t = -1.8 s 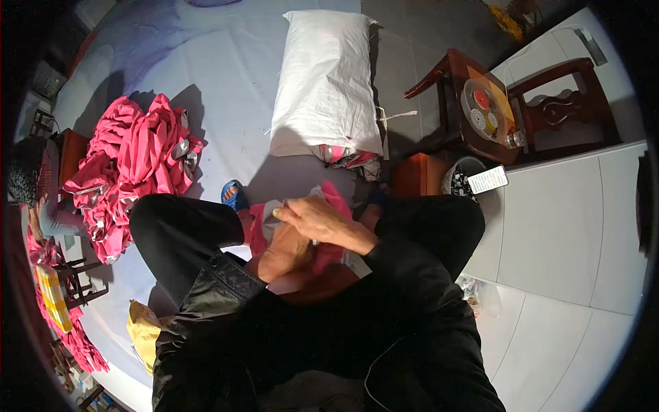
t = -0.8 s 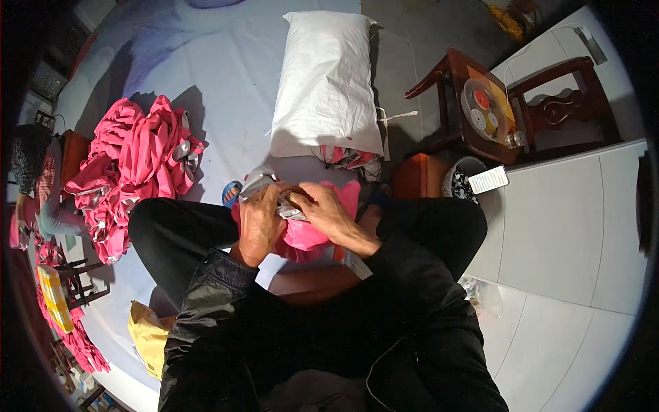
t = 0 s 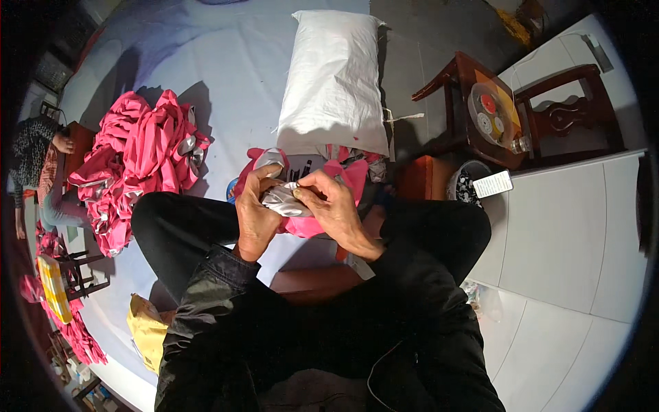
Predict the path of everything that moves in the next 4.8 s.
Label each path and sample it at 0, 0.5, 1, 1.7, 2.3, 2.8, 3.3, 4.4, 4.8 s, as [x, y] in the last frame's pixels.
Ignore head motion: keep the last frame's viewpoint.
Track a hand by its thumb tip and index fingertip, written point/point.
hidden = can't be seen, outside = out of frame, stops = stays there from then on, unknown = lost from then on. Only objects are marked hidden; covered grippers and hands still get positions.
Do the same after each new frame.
pink and silver umbrella: [297, 201] [297, 209] [292, 202] [298, 201] [316, 200] stops
left hand: [289, 196]/[279, 172] [293, 205]/[284, 189] [294, 209]/[285, 190] [276, 206]/[285, 183] [293, 212]/[308, 195] [300, 221]/[316, 205] [298, 224]/[314, 208] [298, 228]/[317, 211] [297, 229]/[316, 213]
right hand: [298, 191]/[299, 187] [298, 196]/[300, 187] [300, 199]/[301, 188] [306, 189]/[304, 182] [479, 147]/[481, 141] [471, 161]/[478, 143] [496, 118]/[498, 119] [491, 126]/[494, 116] [493, 122]/[496, 119]

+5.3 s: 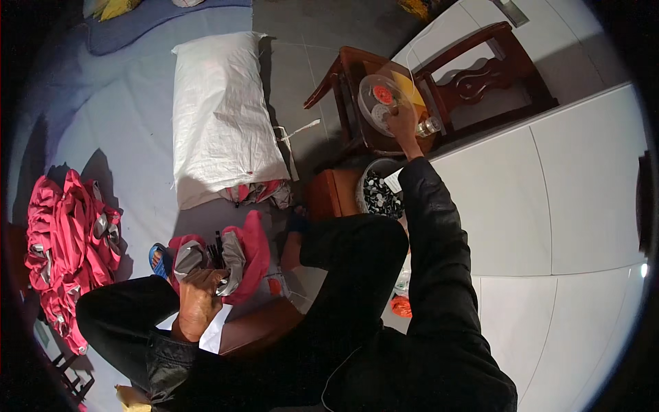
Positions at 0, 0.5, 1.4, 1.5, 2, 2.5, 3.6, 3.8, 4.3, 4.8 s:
pink and silver umbrella: [220, 261] [216, 270] [182, 297] [185, 297] [202, 291] [196, 291] [199, 293] stops
white round fabric patch: [381, 115] [375, 109] [165, 274] [174, 270] [185, 271] [178, 279] [180, 285] stops
left hand: [215, 293]/[225, 276] [222, 295]/[224, 278] [208, 304]/[207, 288] [207, 302]/[206, 286] [205, 298]/[192, 286] [199, 302]/[185, 288] [198, 305]/[187, 287] [198, 305]/[187, 287] [192, 295]/[167, 268] [194, 294]/[178, 265]
right hand: [387, 114]/[392, 111] [381, 108]/[386, 104] [181, 257]/[183, 249] [190, 258]/[190, 247] [202, 265]/[200, 258] [198, 271]/[192, 265] [201, 274]/[194, 268] stops

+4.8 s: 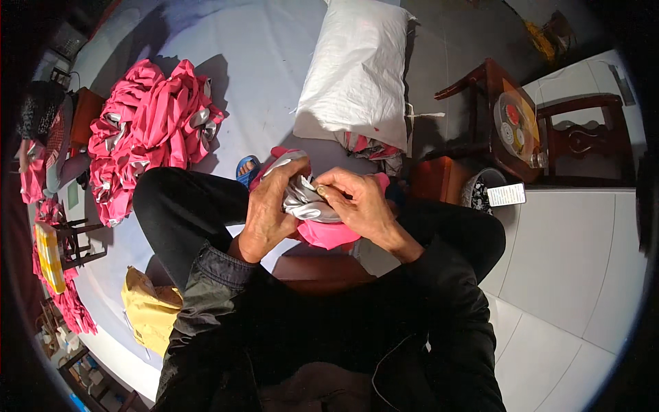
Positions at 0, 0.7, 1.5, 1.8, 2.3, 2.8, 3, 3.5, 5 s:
pink and silver umbrella: [314, 204] [310, 203] [308, 196] [309, 199] [310, 201] [309, 205] [310, 210] [300, 251] [319, 199]
left hand: [300, 203]/[304, 168] [297, 202]/[298, 181] [293, 206]/[303, 178] [295, 207]/[304, 181] [300, 202]/[304, 179] [302, 220]/[315, 200] [299, 244]/[318, 227] [287, 319]/[307, 310] [292, 242]/[300, 230]
right hand: [323, 189]/[317, 182] [323, 189]/[315, 182] [326, 183]/[328, 173] [324, 189]/[319, 179] [324, 191]/[323, 184] [336, 186]/[329, 180] [346, 166]/[340, 160] [323, 184]/[328, 178] [363, 139]/[349, 147]

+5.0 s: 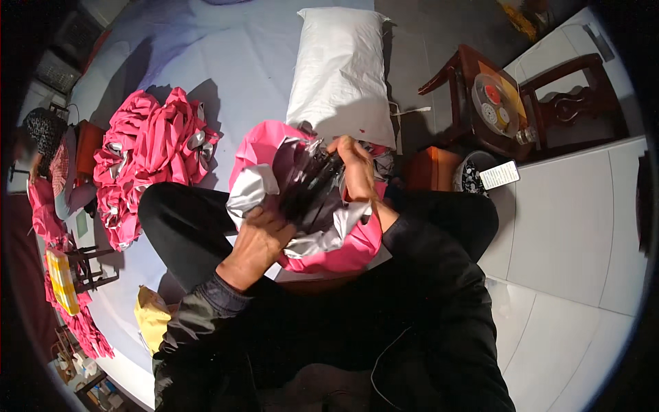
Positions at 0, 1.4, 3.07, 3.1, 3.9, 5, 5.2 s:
pink and silver umbrella: [307, 198] [328, 203] [324, 201] [325, 201] [328, 203] stops
left hand: [286, 241]/[292, 229] [298, 262]/[310, 246] [287, 262]/[300, 253] [287, 261]/[300, 252] [300, 273]/[310, 259] [293, 272]/[297, 266] [292, 270]/[294, 264]
right hand: [340, 137]/[330, 146] [382, 137]/[373, 145] [380, 131]/[362, 149] [381, 131]/[363, 148] [391, 132]/[379, 147] [371, 140]/[351, 157] [378, 140]/[359, 148]

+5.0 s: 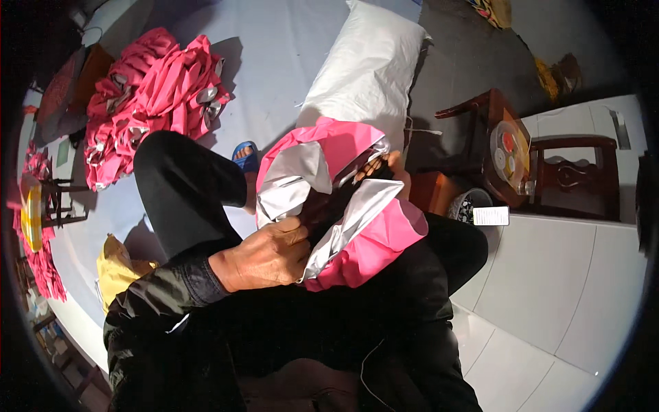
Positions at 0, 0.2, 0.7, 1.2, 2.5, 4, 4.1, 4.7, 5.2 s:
pink and silver umbrella: [338, 204] [339, 204] [335, 202] [330, 201] [318, 205] [314, 212] [312, 200] [319, 188] [314, 192]
left hand: [290, 262]/[296, 257] [289, 259]/[294, 254] [289, 252]/[297, 244] [297, 240]/[305, 228] [306, 252]/[306, 238] [301, 247]/[290, 237] [308, 226]/[289, 217] [314, 181]/[310, 172] [311, 171]/[311, 162]
right hand: [397, 151]/[374, 161] [401, 153]/[381, 155] [387, 144]/[370, 158] [371, 152]/[353, 159] [338, 147]/[328, 163] [338, 144]/[333, 147] [373, 134]/[365, 133] [313, 176]/[309, 164] [341, 159]/[341, 143]

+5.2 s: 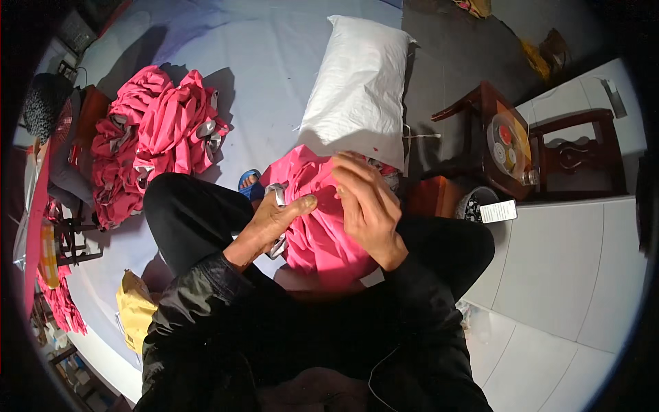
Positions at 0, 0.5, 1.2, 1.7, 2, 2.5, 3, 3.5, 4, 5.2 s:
pink and silver umbrella: [317, 216] [318, 217] [307, 208] [295, 198] [288, 187] [289, 185] [283, 185] [283, 184] [279, 182] [281, 187]
left hand: [311, 197]/[311, 188] [310, 194]/[301, 174] [318, 202]/[313, 197] [323, 209]/[306, 209] [321, 207]/[289, 214] [321, 213]/[287, 221] [320, 209]/[282, 218] stops
right hand: [336, 184]/[334, 169] [316, 199]/[310, 177] [325, 197]/[313, 182] [324, 199]/[323, 187] [320, 199]/[327, 191] [324, 199]/[330, 194] [322, 205]/[327, 193] [325, 201]/[335, 195] [321, 205]/[331, 198] [317, 207]/[328, 199]

